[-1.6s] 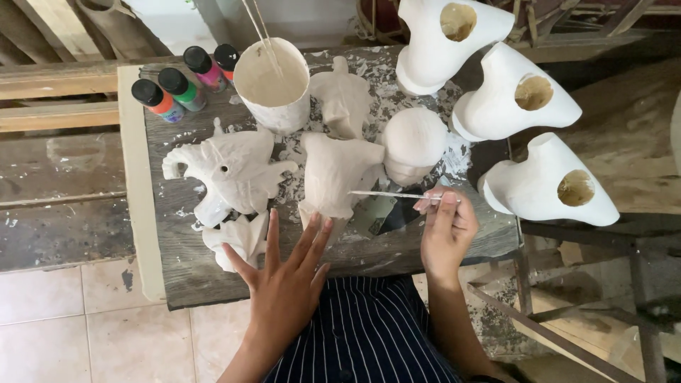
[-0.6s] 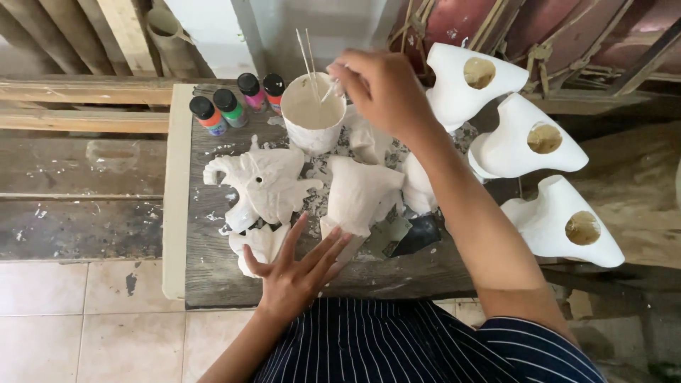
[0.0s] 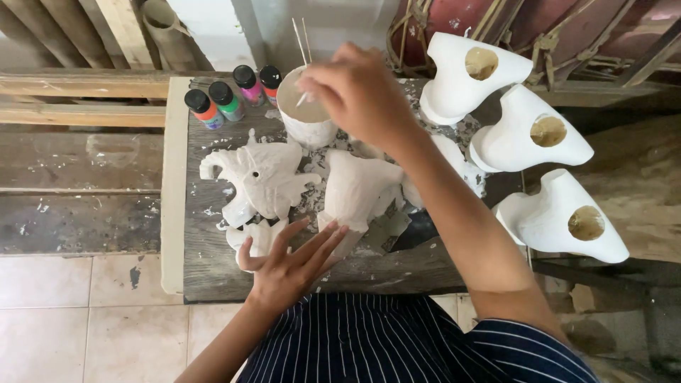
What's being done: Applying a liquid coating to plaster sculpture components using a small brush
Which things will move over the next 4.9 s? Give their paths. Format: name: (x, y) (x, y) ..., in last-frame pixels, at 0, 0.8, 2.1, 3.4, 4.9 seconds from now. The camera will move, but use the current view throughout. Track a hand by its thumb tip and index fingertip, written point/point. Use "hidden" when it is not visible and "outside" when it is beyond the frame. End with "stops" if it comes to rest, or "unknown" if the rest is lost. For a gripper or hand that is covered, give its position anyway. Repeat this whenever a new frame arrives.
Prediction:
small white paintbrush: (305, 96) (409, 221) (409, 208) (404, 219) (413, 215)
left hand: (339, 249)/(344, 229) (326, 249)/(330, 236) (330, 247)/(330, 230) (327, 248)/(327, 240) (329, 249)/(328, 232)
right hand: (308, 83)/(311, 90) (451, 215)/(431, 224) (456, 214)/(435, 218) (448, 214)/(427, 221) (459, 214)/(441, 219)

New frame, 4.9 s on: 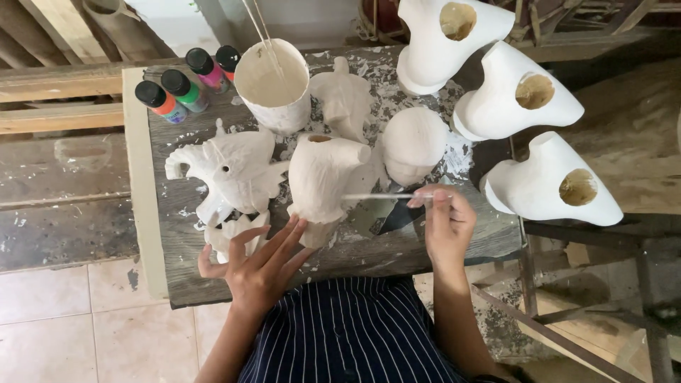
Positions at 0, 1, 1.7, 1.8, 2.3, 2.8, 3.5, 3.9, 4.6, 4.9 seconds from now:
small white paintbrush: (396, 197) hidden (425, 141) (420, 158) (407, 158) (404, 174) (401, 157) (393, 158) (387, 157) (385, 153)
right hand: (443, 191)/(425, 198) (253, 76)/(290, 91) (485, 133)/(460, 139) (473, 156)/(455, 154) (454, 168)/(437, 163) (452, 179)/(440, 175) (449, 171)/(435, 165) (442, 164)/(425, 164) (436, 161)/(417, 161) (431, 156)/(412, 152)

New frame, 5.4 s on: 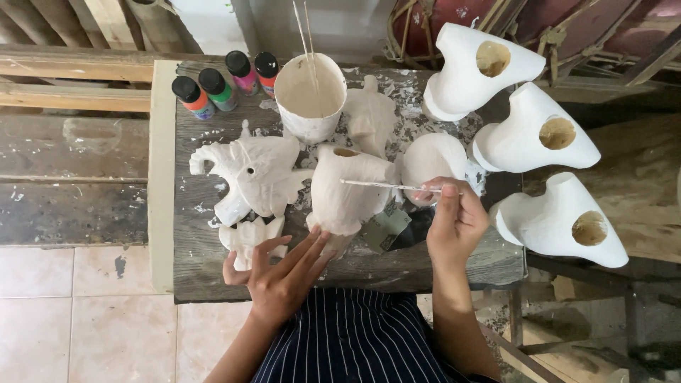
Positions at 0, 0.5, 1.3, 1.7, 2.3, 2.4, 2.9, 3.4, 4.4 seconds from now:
small white paintbrush: (397, 186) (416, 180) (429, 196) (413, 209) stops
right hand: (449, 186)/(427, 188) (464, 188)/(445, 185) (477, 210)/(461, 206) (454, 212)/(439, 210) (454, 213)/(441, 210) (461, 214)/(448, 211) (461, 217)/(445, 212) (458, 216)/(447, 211) (457, 217)/(442, 217)

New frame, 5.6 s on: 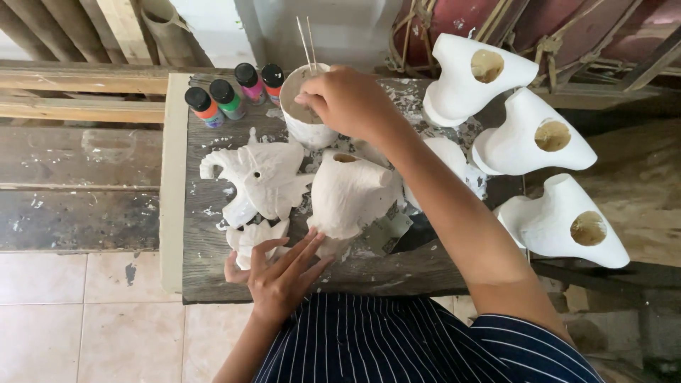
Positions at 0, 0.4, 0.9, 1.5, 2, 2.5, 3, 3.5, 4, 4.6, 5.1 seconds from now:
small white paintbrush: hidden (408, 117) (447, 184) (445, 191) (449, 184) (443, 194) (442, 186) (437, 198) (437, 197) (439, 183) (440, 175)
right hand: (300, 98)/(323, 114) (467, 99)/(445, 103) (502, 186)/(474, 191) (498, 188)/(472, 193) (500, 188)/(478, 188) (494, 192)/(470, 194) (491, 195)/(472, 190) (481, 203)/(464, 196) (482, 203)/(464, 197) (483, 183)/(465, 179) (487, 180)/(470, 175)

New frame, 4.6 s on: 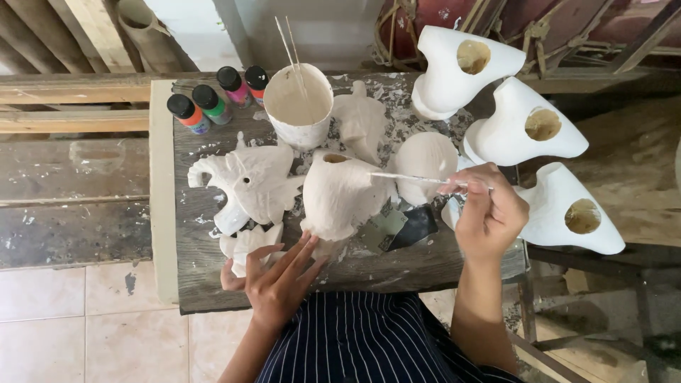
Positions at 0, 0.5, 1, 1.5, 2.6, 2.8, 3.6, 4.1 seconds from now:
small white paintbrush: (431, 180) (431, 172) (429, 171) (412, 161) (437, 176) (431, 185) (427, 148) (310, 115)
left hand: (321, 249)/(313, 240) (322, 250)/(313, 238) (323, 251)/(314, 240) (322, 250)/(312, 238) (321, 252)/(311, 239) (322, 254)/(311, 240) (322, 253)/(320, 253) (322, 256)/(312, 242)
right hand: (475, 179)/(456, 175) (478, 175)/(461, 171) (476, 171)/(456, 171) (454, 158)/(434, 160) (489, 176)/(462, 180) (480, 181)/(455, 186) (486, 151)/(459, 148) (391, 129)/(391, 103)

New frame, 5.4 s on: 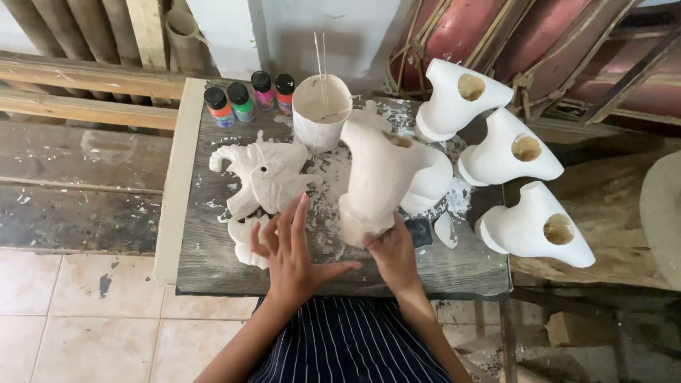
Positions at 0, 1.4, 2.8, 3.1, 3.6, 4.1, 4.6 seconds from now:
small white paintbrush: (335, 114) (335, 114) (339, 106) (332, 97) (319, 80) (376, 62) (439, 94)
white plaster torso piece: (378, 179) (403, 171) (256, 172) (273, 167) (290, 172) (292, 173) (331, 179)
left hand: (367, 266)/(304, 197) (388, 226)/(365, 158) (286, 228)/(235, 191) (295, 217)/(250, 180) (308, 223)/(260, 182) (307, 225)/(267, 182) (332, 234)/(296, 184)
right hand: (355, 233)/(368, 203) (380, 223)/(390, 190) (349, 101)/(350, 96) (335, 117)/(342, 110) (324, 78)/(327, 79) (408, 49)/(404, 56) (500, 71)/(490, 81)

